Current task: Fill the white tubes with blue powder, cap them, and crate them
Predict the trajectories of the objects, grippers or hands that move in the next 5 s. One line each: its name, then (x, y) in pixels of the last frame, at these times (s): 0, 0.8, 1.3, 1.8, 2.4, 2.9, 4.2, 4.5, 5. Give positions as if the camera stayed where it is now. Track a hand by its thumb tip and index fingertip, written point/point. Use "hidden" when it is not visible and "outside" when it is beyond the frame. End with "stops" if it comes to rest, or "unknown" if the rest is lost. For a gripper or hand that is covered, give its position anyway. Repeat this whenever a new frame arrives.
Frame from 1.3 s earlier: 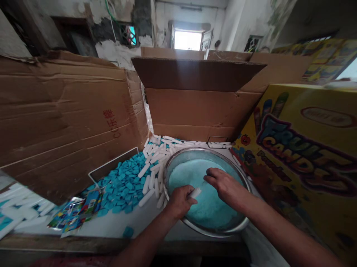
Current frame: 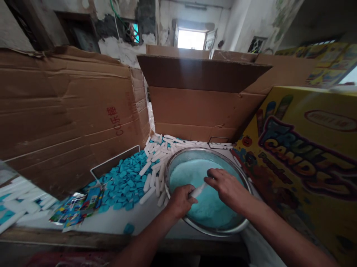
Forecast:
white plastic tube: (196, 192) (126, 189) (110, 214) (120, 219) (128, 229) (130, 229) (119, 228) (107, 231) (104, 229)
small scoop: (204, 185) (201, 199) stops
blue plastic cap: (129, 228) (129, 228) (127, 225) (131, 217) (135, 221) (139, 221) (125, 218) (113, 220) (108, 218)
left hand: (195, 200)/(197, 197) (132, 196)/(131, 187) (114, 222)/(115, 214) (124, 228)/(126, 219) (128, 235)/(134, 227) (136, 233)/(136, 233) (125, 224)/(124, 227) (118, 224)/(116, 230) (114, 224)/(116, 225)
right hand: (215, 181)/(206, 183) (195, 197)/(188, 192) (131, 228)/(128, 224) (135, 218)/(132, 221) (138, 221)/(140, 222) (137, 220)/(141, 227) (162, 206)/(155, 205) (144, 212)/(140, 213) (134, 211)/(131, 210)

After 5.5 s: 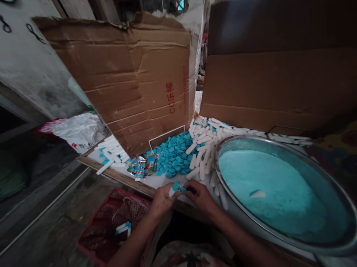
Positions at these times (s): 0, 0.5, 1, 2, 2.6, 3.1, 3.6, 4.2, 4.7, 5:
white plastic tube: (171, 192) (155, 189) (148, 188) (162, 190) (163, 187) (161, 189) (168, 186) (174, 195) (179, 201) (180, 203)
blue plastic cap: (176, 186) (158, 182) (151, 180) (164, 182) (167, 180) (162, 176) (170, 177) (179, 190) (185, 198) (185, 201)
blue plastic cap: (183, 190) (169, 181) hidden hidden hidden hidden hidden hidden hidden hidden
blue plastic cap: hidden hidden (168, 178) (175, 188) (178, 187) (178, 187) hidden hidden hidden hidden
blue plastic cap: hidden hidden hidden hidden hidden (181, 176) (179, 186) (186, 184) hidden hidden
left hand: (179, 191)/(179, 192) (163, 187)/(163, 189) (156, 185)/(157, 187) (174, 190)/(173, 186) (168, 187)/(167, 189) (169, 185)/(167, 186) (178, 186)/(177, 186) (183, 202)/(183, 201) (184, 212)/(185, 212) (184, 217)/(185, 218)
right hand: (185, 192)/(183, 190) (176, 179)/(173, 181) (170, 180)/(169, 179) (178, 189)/(176, 190) (181, 175)/(179, 173) (184, 175)/(179, 174) (182, 191)/(176, 190) (189, 184)/(189, 185) (190, 199)/(187, 201) (187, 206)/(184, 208)

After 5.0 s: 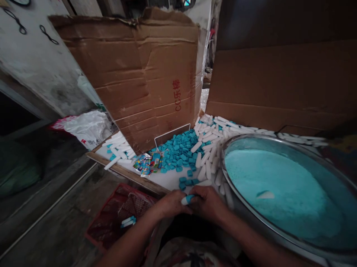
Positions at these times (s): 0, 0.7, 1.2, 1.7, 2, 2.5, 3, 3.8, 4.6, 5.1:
small scoop: (266, 195) (266, 195) (266, 195) (263, 194) (259, 191) (254, 193) hidden hidden (252, 188) (246, 189)
white plastic tube: hidden (201, 173) (199, 182) (210, 191) (208, 192) (206, 193) (203, 192) (199, 193) stops
left hand: (188, 215)/(190, 215) (184, 201)/(184, 196) (211, 188)/(208, 183) (221, 191)/(216, 189) (220, 191)/(215, 189) (215, 191)/(212, 189) (212, 191)/(209, 189) (212, 197)/(206, 190) (210, 199)/(204, 192) (212, 202)/(207, 195)
right hand: (192, 204)/(189, 206) (205, 191)/(199, 188) (209, 196)/(205, 189) (277, 196)/(269, 197) (277, 197)/(265, 194) (260, 195)/(253, 193) (266, 193)/(264, 198) (265, 192)/(261, 197) (261, 192)/(252, 190) (258, 195)/(250, 194)

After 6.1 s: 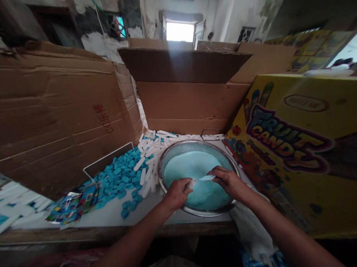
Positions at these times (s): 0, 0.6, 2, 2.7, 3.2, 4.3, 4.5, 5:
small scoop: (206, 178) (199, 179) (197, 178) (196, 188) stops
white plastic tube: (191, 185) (191, 186) (191, 186) (181, 176) (100, 200) (128, 221) (129, 222) (138, 219)
blue plastic cap: hidden hidden hidden hidden hidden (132, 214) (136, 215) (142, 214)
left hand: (192, 189)/(196, 187) (191, 191)/(194, 191) (191, 192)/(192, 192) (182, 182)/(181, 167) (105, 203)/(106, 196) (131, 226)/(136, 221) (136, 227)/(140, 220) (142, 221)/(142, 219)
right hand: (213, 177)/(205, 177) (208, 176)/(197, 176) (202, 176)/(195, 175) (199, 186)/(199, 184) (128, 211)/(127, 212) (129, 214)/(136, 214) (133, 214)/(133, 213) (139, 212)/(141, 214)

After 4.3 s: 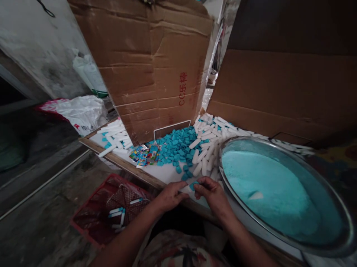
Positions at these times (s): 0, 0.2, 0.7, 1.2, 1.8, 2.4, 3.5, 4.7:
white plastic tube: (186, 189) (187, 191) (192, 192) (193, 196) (174, 184) (170, 182) (172, 187) (153, 185)
blue plastic cap: (194, 186) (194, 189) (196, 190) (197, 195) (178, 179) (174, 177) (177, 182) (157, 179)
white plastic tube: hidden hidden hidden (227, 195) (202, 185) (188, 188) stops
right hand: (193, 185)/(196, 188) (195, 187)/(193, 186) (198, 188)/(198, 190) (200, 196)/(196, 195) (209, 197)/(209, 196) (197, 181)/(191, 179) (194, 188)/(190, 183) (183, 172)/(178, 170)

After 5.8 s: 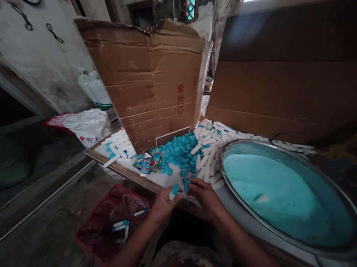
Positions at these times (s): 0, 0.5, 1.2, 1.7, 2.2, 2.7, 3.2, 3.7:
white plastic tube: (172, 195) (174, 197) (180, 198) (164, 195) (155, 195) (153, 192) (162, 192) (159, 191)
blue plastic cap: (175, 189) (178, 191) (184, 193) (168, 188) (158, 188) (155, 186) (162, 185) (161, 184)
blue plastic cap: (187, 185) (187, 196) (189, 198) (187, 186) hidden hidden hidden hidden
blue plastic cap: hidden hidden hidden hidden hidden (174, 171) (176, 190) (185, 171)
left hand: (182, 195)/(183, 193) (184, 197)/(183, 202) (190, 198)/(186, 203) (172, 195)/(171, 198) (163, 193)/(159, 199) (162, 190)/(160, 194) (175, 192)/(175, 188) (173, 189)/(171, 187)
right hand: (188, 186)/(189, 183) (191, 195)/(191, 193) (192, 197)/(191, 200) (189, 184)/(190, 188) (170, 170)/(169, 170) (175, 174)/(173, 172) (179, 193)/(177, 190) (185, 173)/(182, 172)

